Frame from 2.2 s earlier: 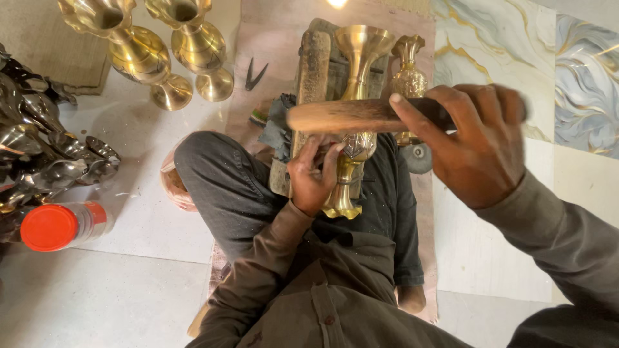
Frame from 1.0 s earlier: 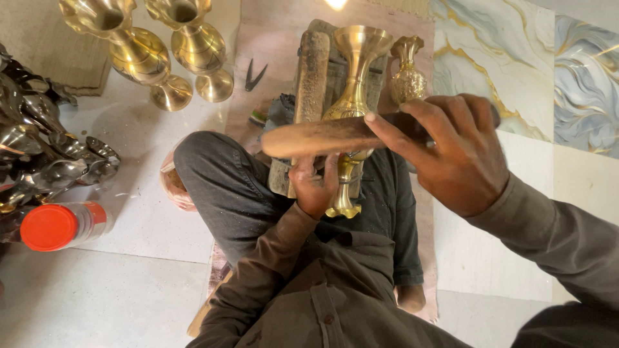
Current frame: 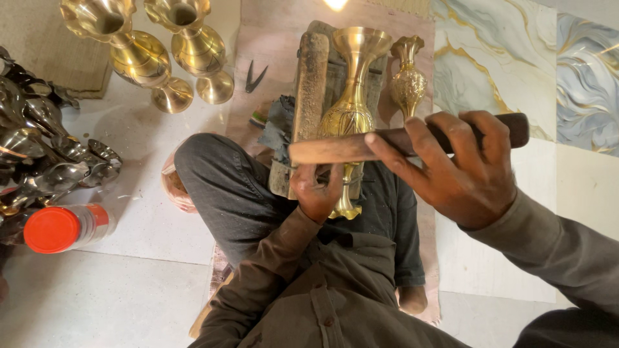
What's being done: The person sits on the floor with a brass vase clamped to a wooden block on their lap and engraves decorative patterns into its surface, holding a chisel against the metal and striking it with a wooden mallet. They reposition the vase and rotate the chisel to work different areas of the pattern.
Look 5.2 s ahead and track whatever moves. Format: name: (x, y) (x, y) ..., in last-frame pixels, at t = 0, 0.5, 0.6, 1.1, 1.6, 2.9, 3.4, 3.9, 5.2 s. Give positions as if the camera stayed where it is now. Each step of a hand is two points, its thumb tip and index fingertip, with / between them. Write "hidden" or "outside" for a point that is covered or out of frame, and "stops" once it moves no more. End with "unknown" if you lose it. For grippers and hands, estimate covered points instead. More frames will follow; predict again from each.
wooden mallet stick: (408, 142) (409, 136) (418, 136) (406, 182) (402, 190) (441, 193) (461, 181) (471, 150) (435, 103)
small metal chisel: (324, 174) (302, 139) (311, 123) (380, 139) (383, 150) (380, 149) (382, 143) (379, 133) (359, 117)
left hand: (340, 156)/(330, 147) (316, 130)/(307, 115) (328, 115)/(327, 98) (378, 148)/(410, 130) (372, 153)/(408, 143) (369, 152)/(400, 142) (368, 146)/(398, 134) (365, 144)/(390, 122) (360, 125)/(366, 97)
right hand: (406, 146)/(376, 130) (445, 158)/(436, 125) (434, 166)/(442, 130) (396, 203)/(414, 180) (405, 215)/(416, 183) (429, 210)/(455, 190) (441, 198)/(467, 178) (449, 180)/(477, 152) (465, 122)/(443, 90)

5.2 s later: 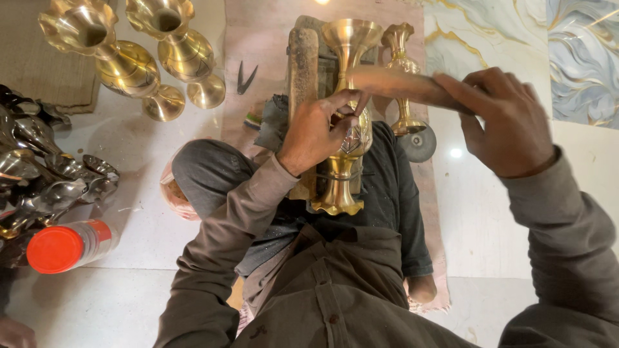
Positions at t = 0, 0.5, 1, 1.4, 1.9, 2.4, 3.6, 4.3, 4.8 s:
wooden mallet stick: (430, 91) (440, 84) (441, 92) (434, 101) (414, 85) (410, 84) (439, 115) (446, 161) (424, 167)
small metal chisel: (354, 111) (332, 122) (323, 134) (327, 134) (327, 136) (327, 136) (362, 111) (375, 123) (375, 138)
left hand: (356, 119)/(360, 90) (346, 126)/(339, 96) (336, 132)/(321, 108) (340, 131)/(322, 104) (340, 131)/(323, 105) (339, 131)/(320, 101) (357, 123)/(368, 88) (364, 133)/(388, 109) (362, 139)/(389, 128)
right hand: (462, 108)/(438, 77) (464, 85)/(431, 66) (455, 95)/(419, 79) (444, 103)/(413, 88) (448, 95)/(412, 69) (438, 87)/(397, 67) (471, 148)/(459, 110) (441, 178)/(450, 145) (426, 195)/(442, 172)

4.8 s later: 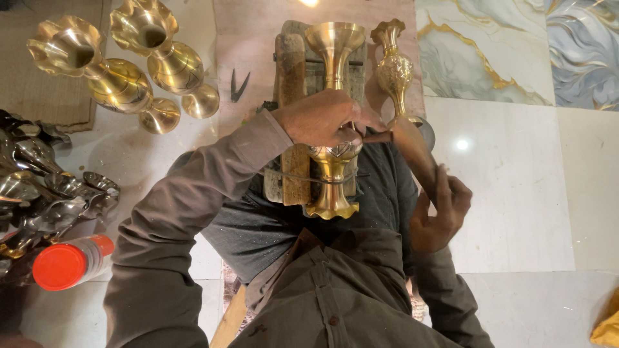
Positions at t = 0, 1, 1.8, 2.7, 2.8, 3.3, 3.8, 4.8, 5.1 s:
wooden mallet stick: (422, 164) (434, 168) (407, 115) (370, 79) (397, 65) (407, 55) (399, 56) (391, 63) (419, 66)
small metal chisel: (369, 138) (367, 122) (311, 145) (311, 148) (311, 147) (311, 141) (313, 139) (318, 135) (321, 130)
left hand: (357, 140)/(383, 128) (364, 130)/(384, 114) (324, 135)/(304, 119) (325, 136)/(306, 122) (325, 135)/(308, 119) (326, 129)/(302, 109) (331, 130)/(316, 105) (334, 129)/(320, 104) (336, 127)/(323, 98)
right hand: (426, 192)/(440, 169) (421, 199)/(445, 171) (437, 124)/(412, 107) (381, 86)/(338, 75) (374, 85)/(342, 57) (389, 72)/(366, 46) (398, 62)/(369, 43) (418, 57)/(370, 41) (430, 67)/(395, 52)

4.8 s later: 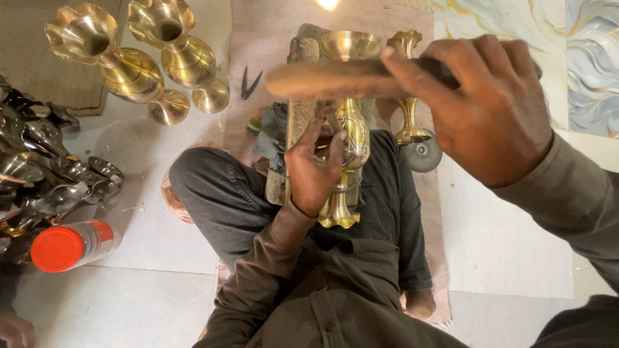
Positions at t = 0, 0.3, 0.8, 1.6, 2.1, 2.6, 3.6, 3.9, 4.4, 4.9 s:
wooden mallet stick: (404, 77) (433, 82) (448, 87) (431, 76) (450, 94) (453, 100) (456, 110) (461, 103) (457, 108) (444, 124)
small metal chisel: (325, 140) (328, 135) (331, 132) (344, 119) (354, 120) (348, 124) (367, 121) (358, 122) (351, 124) (365, 126)
left hand: (341, 135)/(330, 109) (344, 134)/(333, 103) (348, 134)/(341, 109) (345, 137)/(345, 100) (354, 134)/(355, 99) (351, 136)/(345, 105) (360, 132)/(377, 100) (355, 132)/(361, 96) (348, 136)/(348, 102) (353, 139)/(364, 106)
right hand: (433, 73)/(385, 53) (444, 84)/(410, 65) (452, 90)/(423, 77) (468, 84)/(441, 65) (470, 103)/(455, 81) (470, 101)/(440, 86) (477, 140)/(481, 98) (471, 137)/(483, 94) (479, 110)/(448, 90) (471, 148)/(459, 110)

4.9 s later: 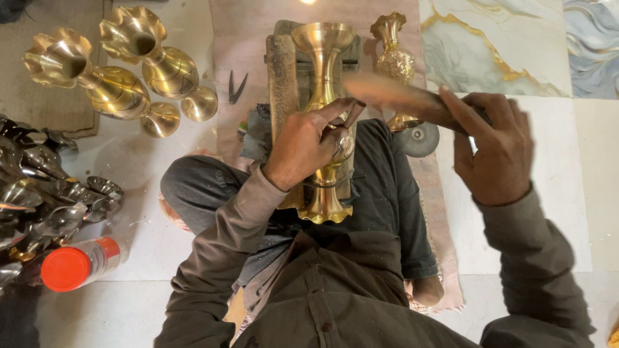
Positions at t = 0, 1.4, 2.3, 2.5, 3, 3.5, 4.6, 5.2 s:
wooden mallet stick: (430, 106) (458, 134) (456, 152) (441, 167) (442, 188) (452, 166) (413, 172) (446, 181)
small metal chisel: (351, 118) (359, 135) (361, 142) (363, 142) (363, 151) (359, 145) (358, 152) (357, 152)
left hand: (341, 132)/(348, 97) (353, 145)/(369, 117) (355, 148)/(382, 129) (353, 146)/(383, 130) (351, 157)/(383, 146) (352, 154)/(373, 133) (345, 159)/(371, 145) (345, 159)/(372, 142)
right hand: (461, 128)/(443, 91) (442, 164)/(470, 136) (434, 176)/(459, 152) (430, 190)/(454, 160) (421, 199)/(453, 183) (432, 184)/(467, 160) (417, 198)/(429, 175) (426, 190)/(446, 173)

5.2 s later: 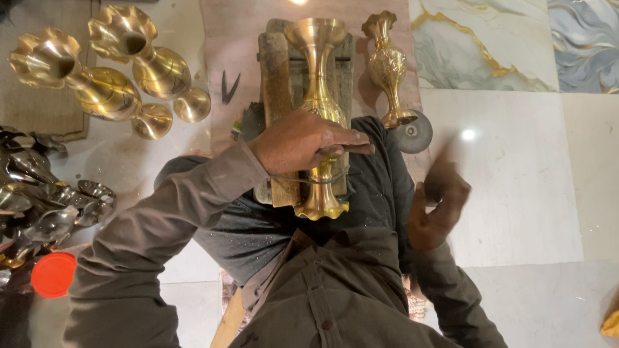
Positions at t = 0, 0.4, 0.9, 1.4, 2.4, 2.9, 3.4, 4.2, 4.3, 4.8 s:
wooden mallet stick: (441, 176) (435, 188) (410, 193) (399, 173) (390, 106) (402, 58) (402, 79) (421, 64) (404, 85) (420, 75)
small metal chisel: (352, 149) (353, 155) (353, 163) (311, 104) (320, 98) (325, 100) (329, 100) (333, 102) (335, 103) (334, 107)
left hand: (341, 156)/(367, 138) (338, 156)/(373, 147) (338, 162)/(368, 158) (324, 109)/(337, 98) (321, 110)/(321, 70) (320, 113)/(328, 78) (325, 111)/(331, 80) (329, 115)/(338, 80) (330, 117)/(342, 85) (328, 121)/(338, 87)
right hand: (422, 185)/(440, 168) (417, 196)/(450, 182) (410, 198)/(419, 189) (401, 198)/(412, 169) (419, 123)/(403, 94) (422, 91)/(416, 39) (431, 106)/(412, 65) (430, 114)/(438, 63) (432, 112)/(420, 71) (429, 112)/(437, 69)

